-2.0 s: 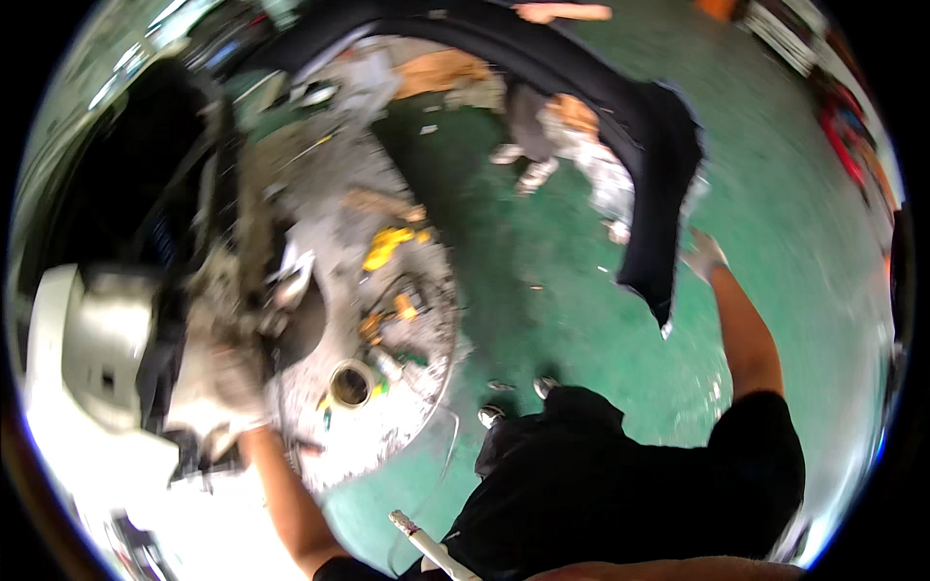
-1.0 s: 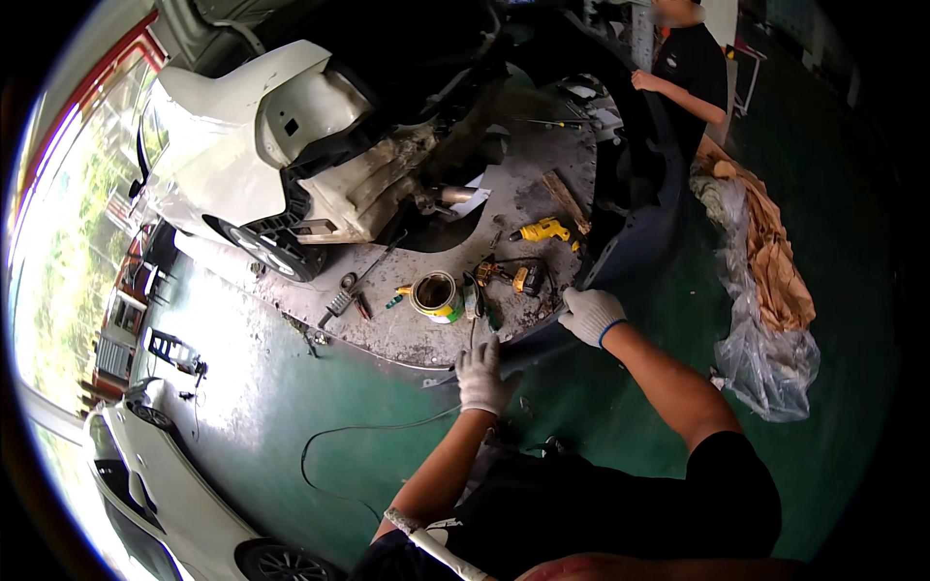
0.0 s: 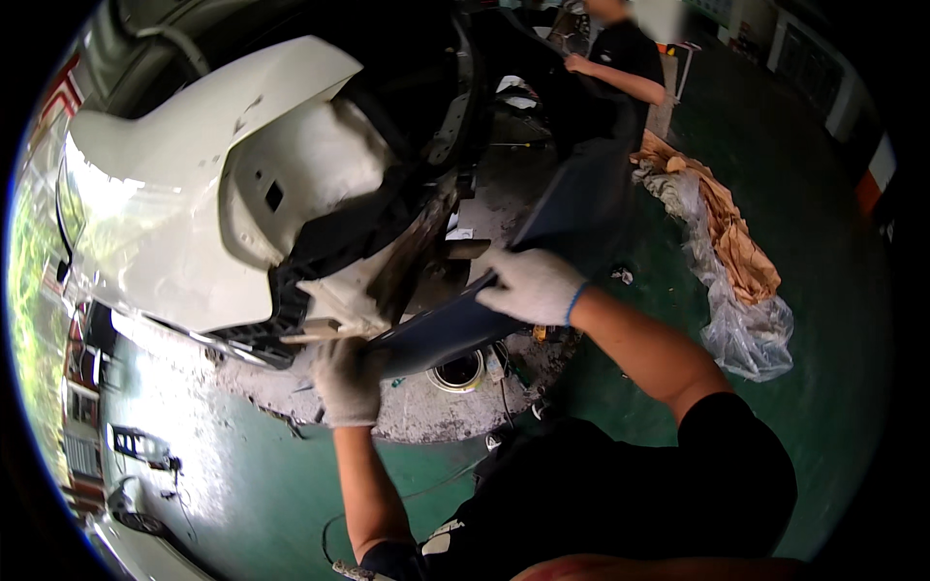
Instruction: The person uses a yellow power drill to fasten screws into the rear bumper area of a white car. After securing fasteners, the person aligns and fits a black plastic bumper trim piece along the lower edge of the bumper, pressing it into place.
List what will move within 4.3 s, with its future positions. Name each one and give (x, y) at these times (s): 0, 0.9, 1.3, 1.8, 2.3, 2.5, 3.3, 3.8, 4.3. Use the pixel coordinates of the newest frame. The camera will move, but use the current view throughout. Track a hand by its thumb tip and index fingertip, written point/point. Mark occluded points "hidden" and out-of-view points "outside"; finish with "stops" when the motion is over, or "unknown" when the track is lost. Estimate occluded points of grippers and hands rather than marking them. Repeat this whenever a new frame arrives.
black plastic rear bumper cover: (581, 196) (462, 230) (416, 255) (428, 259) (448, 281) (441, 282) (446, 209) (476, 176) (478, 172)
left hand: (383, 354)/(368, 349) (255, 380)/(247, 377) (228, 390)/(223, 382) (229, 367)/(225, 357) (249, 375)/(234, 383) (274, 368)/(281, 363) (357, 217)/(322, 213) (346, 209)/(315, 229) (370, 203)/(333, 236)
right hand: (492, 296)/(494, 262) (493, 166)/(479, 122) (432, 210)/(431, 149) (439, 174)/(442, 163) (453, 173)/(455, 161) (460, 180)/(463, 167) (496, 197)/(493, 203) (480, 194)/(460, 195) (472, 197)/(453, 199)

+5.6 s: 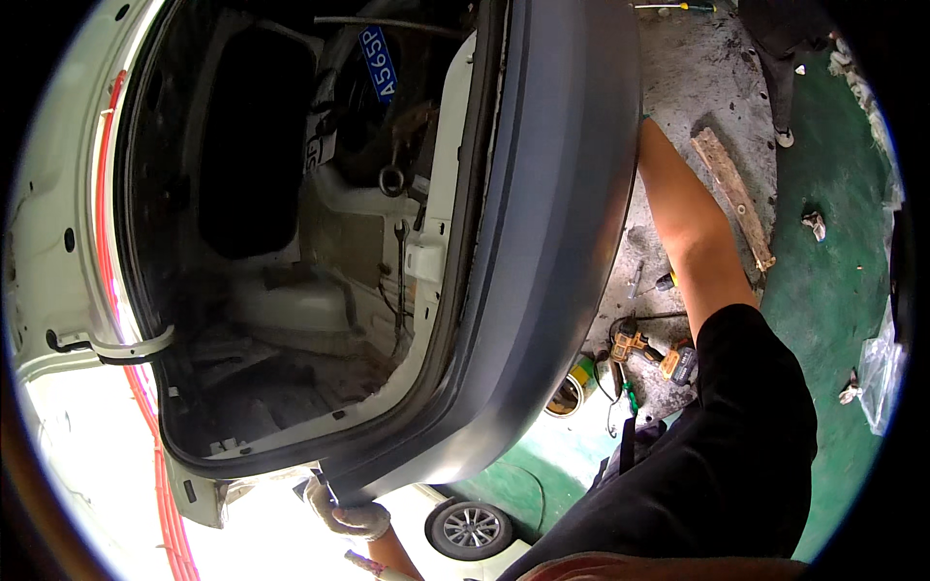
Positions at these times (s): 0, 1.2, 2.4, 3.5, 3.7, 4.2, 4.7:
black plastic rear bumper cover: (552, 232) (566, 196) (570, 263) (448, 440) (430, 456) (397, 473) (385, 488)
left hand: (335, 515)/(333, 480) (333, 512)/(334, 481) (350, 512)/(337, 475) (364, 481)/(338, 474) (366, 481)/(333, 474) (376, 490)/(326, 464) (341, 492)/(306, 469)
right hand: (612, 57)/(587, 56) (623, 81)/(604, 81) (669, 139)/(660, 136) (497, 294)/(459, 259) (468, 344)/(438, 304) (382, 425)/(361, 390) (356, 440)/(344, 378)

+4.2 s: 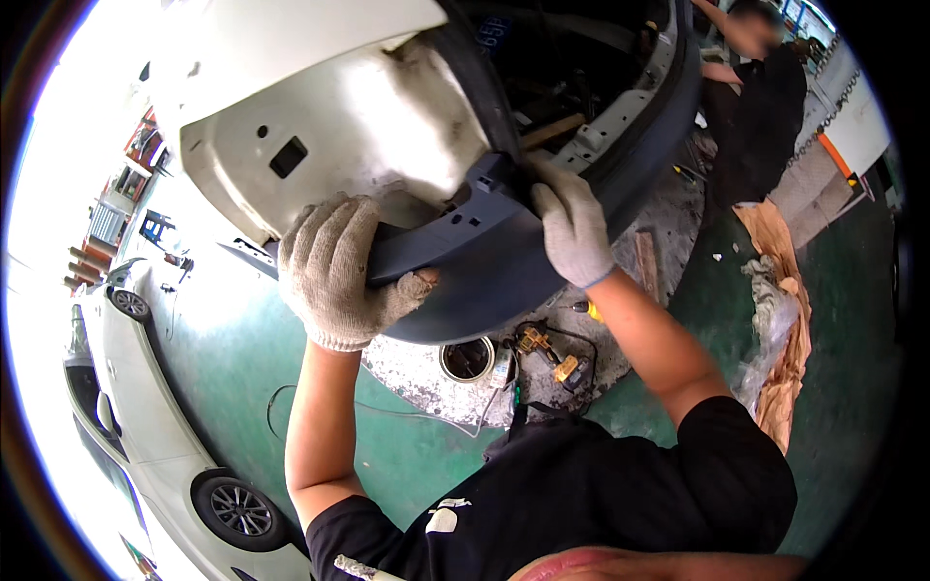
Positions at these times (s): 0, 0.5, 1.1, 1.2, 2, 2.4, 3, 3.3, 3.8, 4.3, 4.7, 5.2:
black plastic rear bumper cover: (509, 247) (476, 264) (588, 244) (613, 215) (632, 171) (647, 161) (653, 147) (668, 125) (675, 121) (669, 127) (668, 133) (676, 130)
left hand: (438, 272)/(371, 210) (325, 278)/(256, 234) (405, 216)/(395, 209) (383, 223)/(377, 216) (302, 264)/(318, 260) (312, 285)/(323, 265) (372, 299)/(314, 279) (519, 218)/(464, 222) (641, 172)/(583, 137) (647, 141)/(597, 101) (650, 139)/(602, 99) (663, 117)/(625, 102)
right hand: (544, 185)/(537, 153) (549, 170)/(541, 134) (578, 176)/(572, 156) (603, 164)/(597, 145) (641, 121)/(634, 107) (649, 114)/(642, 98) (682, 92)/(678, 85) (681, 96)/(677, 87) (678, 102)/(677, 93) (672, 99)/(673, 95) (667, 104)/(670, 100) (666, 97)/(675, 102)

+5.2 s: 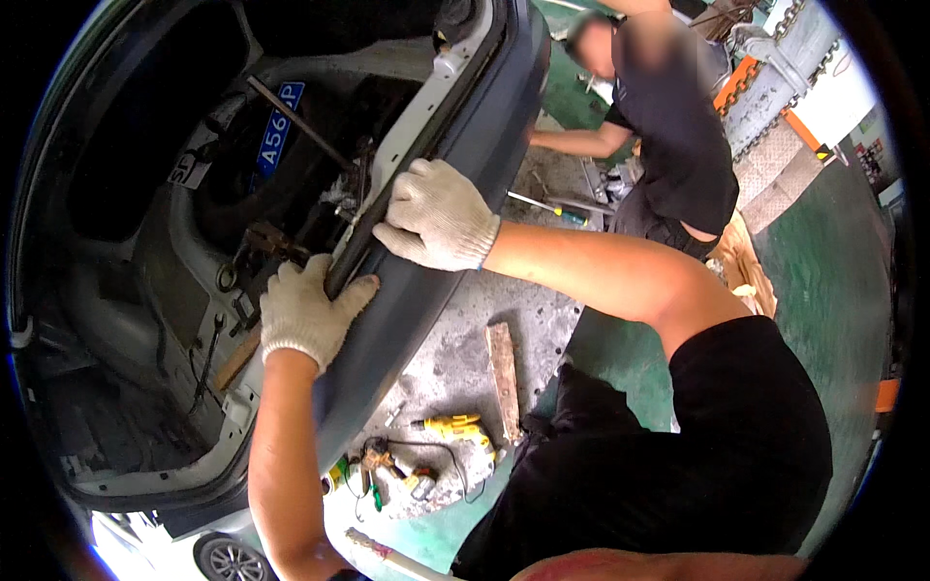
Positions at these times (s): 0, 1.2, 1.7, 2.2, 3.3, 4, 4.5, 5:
black plastic rear bumper cover: (411, 288) (447, 198) (440, 197) (432, 213) (419, 231) (409, 258) (344, 378) (305, 434)
left hand: (372, 283)/(322, 266) (349, 286)/(309, 274) (342, 283)/(306, 271) (357, 289)/(320, 276) (371, 273)/(338, 268) (365, 275)/(312, 256) (257, 468)/(221, 457) (262, 465)/(224, 455)
right hand: (383, 233)/(410, 227) (447, 102)/(458, 104) (444, 103)/(449, 104) (448, 121)/(455, 120) (464, 85)/(455, 64) (445, 66)/(443, 63) (428, 182)/(402, 149) (323, 285)/(306, 254)

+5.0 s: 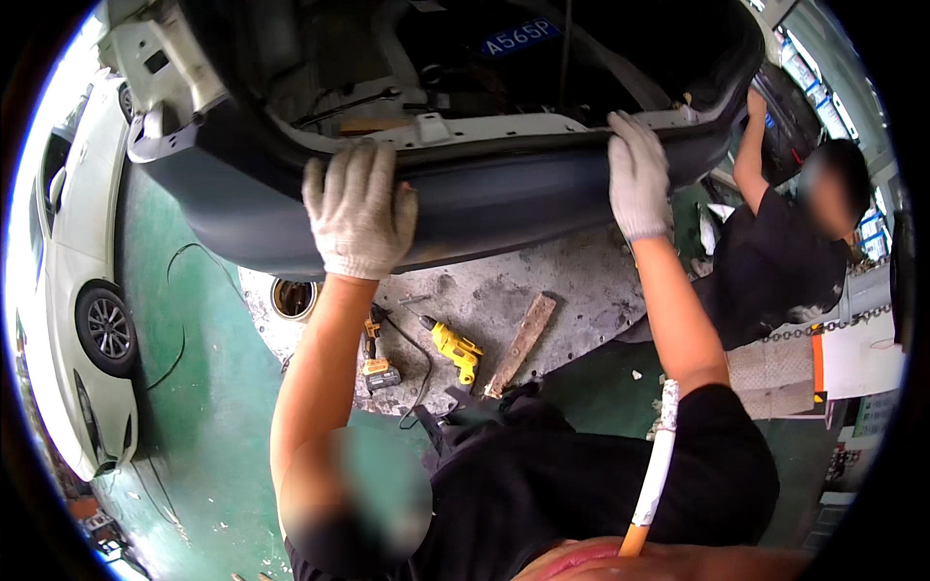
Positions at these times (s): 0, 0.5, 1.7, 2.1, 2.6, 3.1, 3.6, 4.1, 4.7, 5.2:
black plastic rear bumper cover: (487, 200) (423, 213) (288, 186) (270, 180) (271, 188) (254, 187) (220, 175) (227, 169) (235, 171) (240, 174)
left hand: (403, 189)/(388, 143) (357, 205)/(340, 166) (206, 137)/(202, 123) (198, 119)/(211, 116) (226, 87)/(245, 86) (217, 82)/(228, 87) (188, 96)/(195, 78) (183, 101)/(188, 80) unknown
right hand: (620, 139)/(617, 118) (574, 131)/(577, 123) (445, 160)/(457, 147) (372, 170)/(405, 142) (407, 258)/(444, 251) (344, 253)/(388, 251) (222, 211)/(237, 201) (152, 147)/(162, 150) (130, 149)/(138, 157) (154, 149)/(163, 158)

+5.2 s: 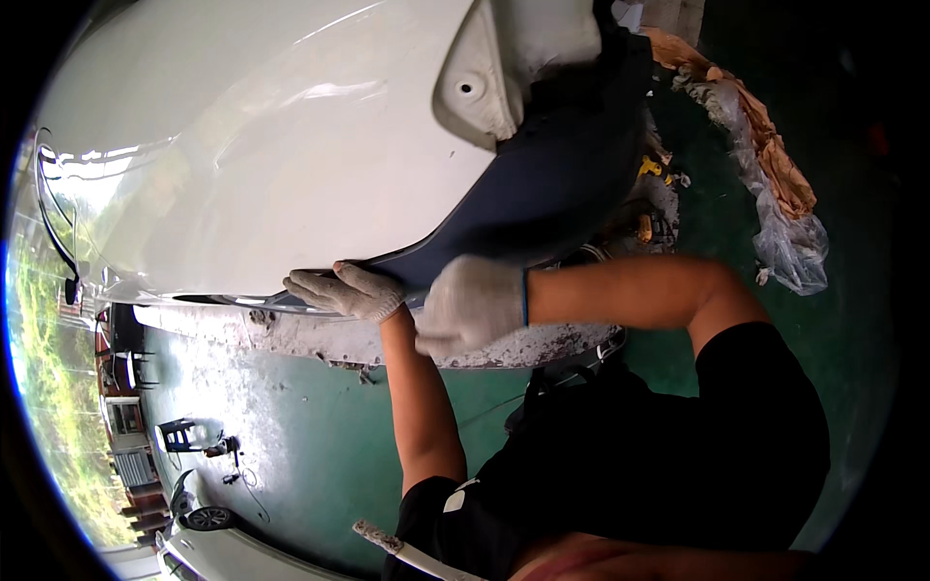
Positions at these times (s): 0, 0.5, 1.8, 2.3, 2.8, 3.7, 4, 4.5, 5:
black plastic rear bumper cover: (530, 196) (528, 196) (522, 198) (486, 240) (480, 245) (499, 235) (501, 233) (522, 210) (492, 197)
left hand: (338, 262)/(293, 273) (325, 271)/(280, 279) (266, 310)/(275, 283) (291, 298)/(297, 276) (315, 283)/(306, 286) (295, 292)/(279, 291) (292, 292)/(279, 292) (267, 300)/(274, 279) (284, 290)/(293, 277)
right hand: (425, 344)/(452, 326) (419, 322)/(440, 302) (618, 161)/(628, 131) (599, 191)/(628, 159) (395, 348)/(398, 339) (658, 148)/(651, 132) (637, 172)/(652, 155) (453, 259)/(474, 280) (429, 245)/(443, 283)

